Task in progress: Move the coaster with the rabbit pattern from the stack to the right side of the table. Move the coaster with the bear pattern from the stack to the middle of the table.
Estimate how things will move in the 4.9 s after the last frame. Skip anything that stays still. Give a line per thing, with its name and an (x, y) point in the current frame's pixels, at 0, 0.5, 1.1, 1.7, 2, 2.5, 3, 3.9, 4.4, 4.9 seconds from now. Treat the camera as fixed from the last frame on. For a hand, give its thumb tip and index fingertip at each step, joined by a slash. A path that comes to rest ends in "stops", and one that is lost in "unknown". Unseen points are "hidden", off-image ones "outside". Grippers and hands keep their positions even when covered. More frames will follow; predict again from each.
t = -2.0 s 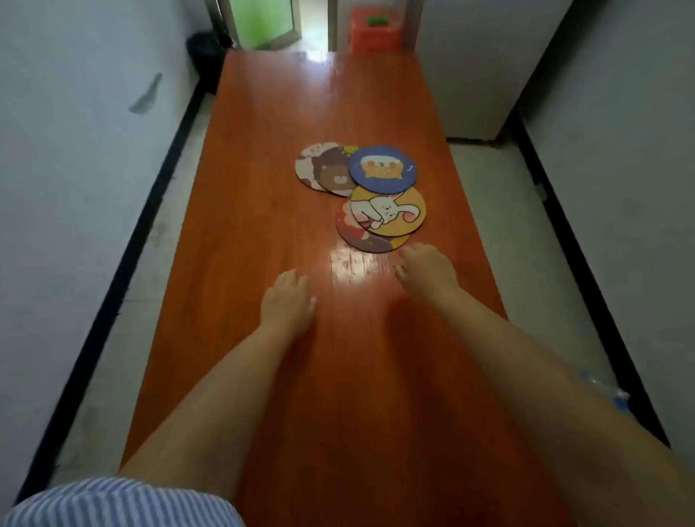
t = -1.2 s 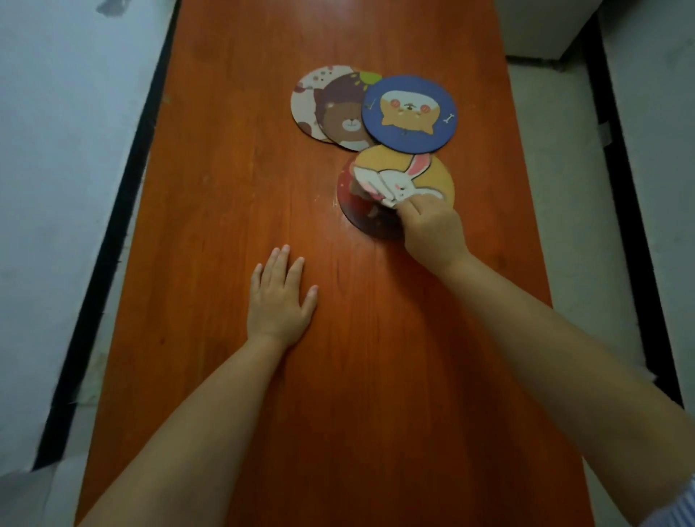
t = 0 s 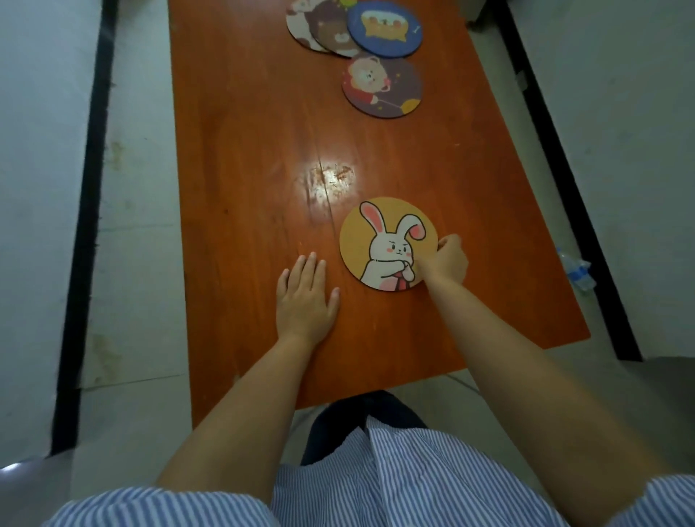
yellow rabbit coaster: (389, 244) (394, 285) (388, 284) (394, 287) stops
purple coaster with pink bear and balloon: (382, 85) (382, 85) (382, 85) (382, 85) (382, 85) (382, 85) (382, 85) (384, 74) (277, 95) (272, 103)
left hand: (335, 285)/(319, 257) (333, 284)/(318, 259) (352, 303)/(330, 272) (331, 302)/(314, 275) (197, 290)/(190, 261) (107, 234)/(114, 210) (191, 88)/(203, 78) (261, 77)/(294, 74) (279, 70)/(295, 76) (271, 84)/(263, 81)
right hand: (426, 250)/(434, 248) (439, 287)/(439, 276) (432, 283)/(433, 281) (391, 283)/(393, 270) (262, 265)/(269, 243) (209, 245)/(224, 222) (261, 112)/(278, 123) (355, 96)/(370, 93) (240, 135)/(244, 130) (287, 142)/(291, 156)

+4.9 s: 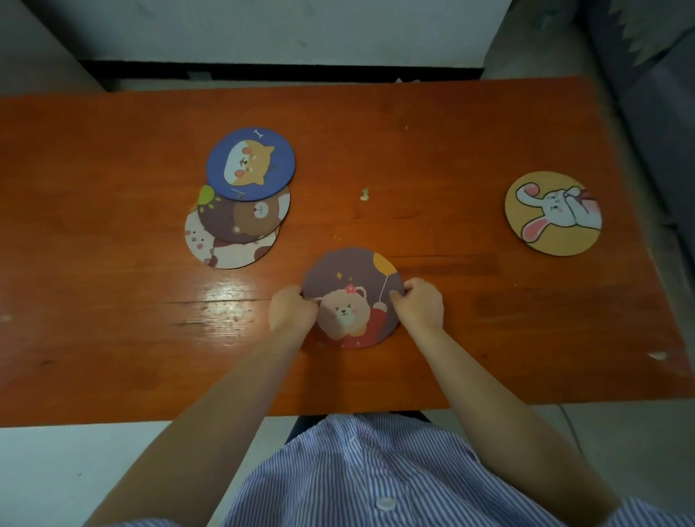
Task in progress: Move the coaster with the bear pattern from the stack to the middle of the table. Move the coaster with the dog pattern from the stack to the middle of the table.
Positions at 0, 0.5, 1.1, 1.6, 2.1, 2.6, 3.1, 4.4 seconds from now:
purple coaster with pink bear and balloon: (352, 297) (360, 314) (378, 316) (383, 319) (388, 312) stops
blue dog coaster: (251, 164) (251, 164) (251, 164) (251, 164) (251, 164) (251, 164) (249, 162) (181, 289)
left hand: (309, 300)/(310, 306) (314, 302)/(308, 293) (335, 308)/(326, 294) (339, 309)/(331, 301) (196, 311)/(198, 305) (118, 284)/(115, 264) (122, 281)/(121, 259) (141, 294)/(113, 304)
right hand: (393, 288)/(401, 289) (406, 311)/(415, 322) (427, 316)/(433, 322) (428, 316)/(442, 309) (311, 275)/(317, 270) (241, 239)/(253, 240) (229, 192)/(245, 171) (220, 278)/(230, 272)

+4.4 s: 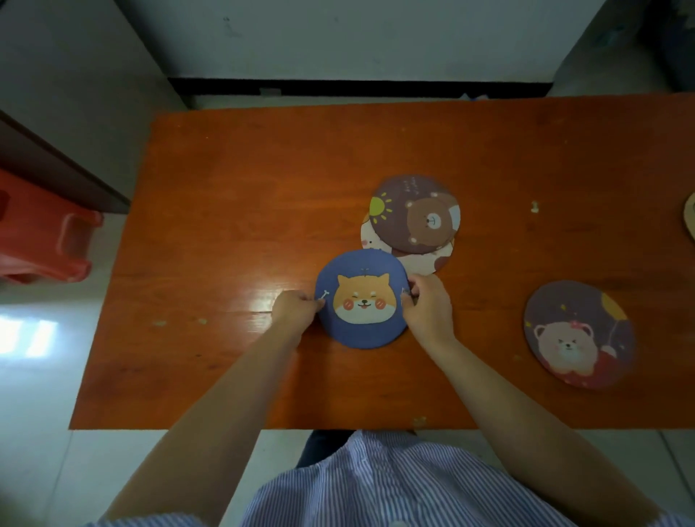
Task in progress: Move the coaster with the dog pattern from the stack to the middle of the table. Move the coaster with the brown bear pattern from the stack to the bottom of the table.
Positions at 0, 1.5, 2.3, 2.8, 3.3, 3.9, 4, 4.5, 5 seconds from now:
blue dog coaster: (363, 298) (371, 328) stops
left hand: (321, 301)/(309, 311) (327, 333)/(318, 340) (193, 357)/(196, 341) (11, 406)/(22, 382) (39, 287)/(58, 274) (141, 193)/(159, 191) (162, 189)/(180, 187) (278, 182)/(300, 172) (278, 181)/(296, 178)
right hand: (406, 288)/(409, 282) (414, 318)/(419, 311) (301, 322)/(305, 310) (95, 346)/(116, 319) (133, 261)/(150, 240) (190, 234)/(209, 232) (196, 236)/(216, 236) (320, 215)/(341, 217) (383, 211)/(391, 214)

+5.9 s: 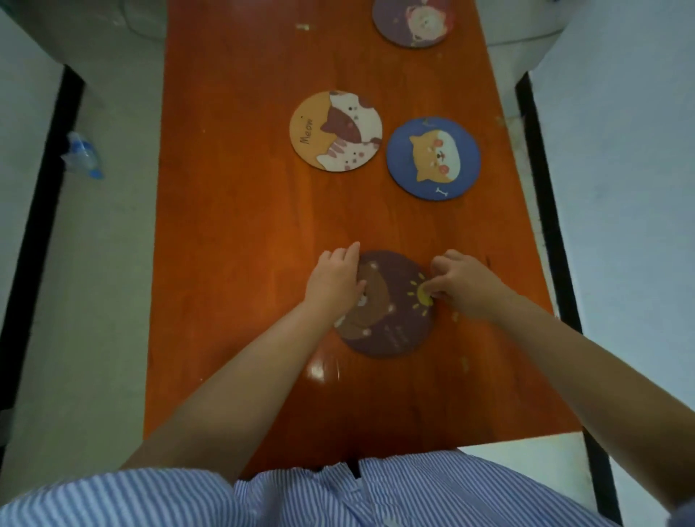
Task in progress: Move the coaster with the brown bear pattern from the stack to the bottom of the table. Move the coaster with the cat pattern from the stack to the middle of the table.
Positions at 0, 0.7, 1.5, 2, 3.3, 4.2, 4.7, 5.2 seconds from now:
brown bear coaster with sun: (382, 303) (363, 325) (371, 331) (375, 355) stops
left hand: (363, 279)/(353, 241) (321, 326)/(308, 330) (325, 337)/(316, 343) (326, 346)/(319, 340) (286, 344)/(285, 348) (110, 240)/(129, 229) (215, 113)/(232, 106) (239, 53)/(270, 54)
right hand: (434, 287)/(423, 292) (402, 323)/(421, 306) (406, 322)/(418, 320) (422, 349)/(431, 362) (403, 326)/(416, 336) (197, 257)/(222, 251) (263, 157)/(281, 166) (306, 119)/(321, 127)

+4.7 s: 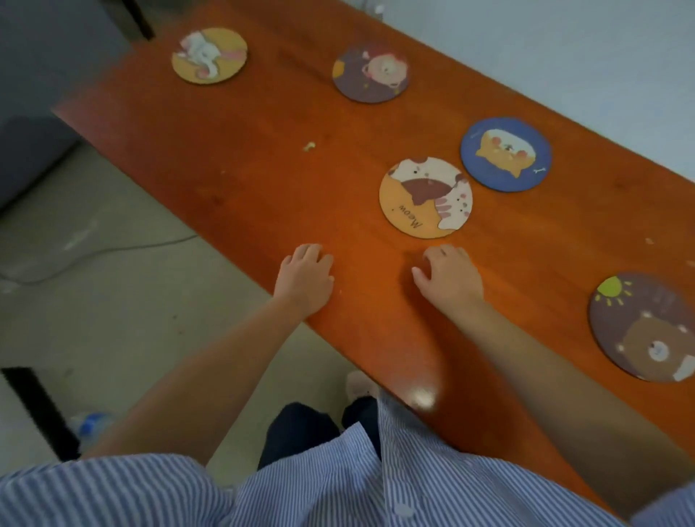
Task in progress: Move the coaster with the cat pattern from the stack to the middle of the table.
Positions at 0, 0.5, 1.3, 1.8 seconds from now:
orange and white cat coaster: (426, 197) (425, 196) (282, 172) (299, 214)
left hand: (331, 271)/(329, 253) (280, 210)/(298, 189) (255, 158)/(257, 151) (256, 214)/(245, 216)
right hand: (415, 266)/(426, 260) (390, 210)/(401, 206) (316, 192)/(331, 199) (339, 217)/(350, 213)

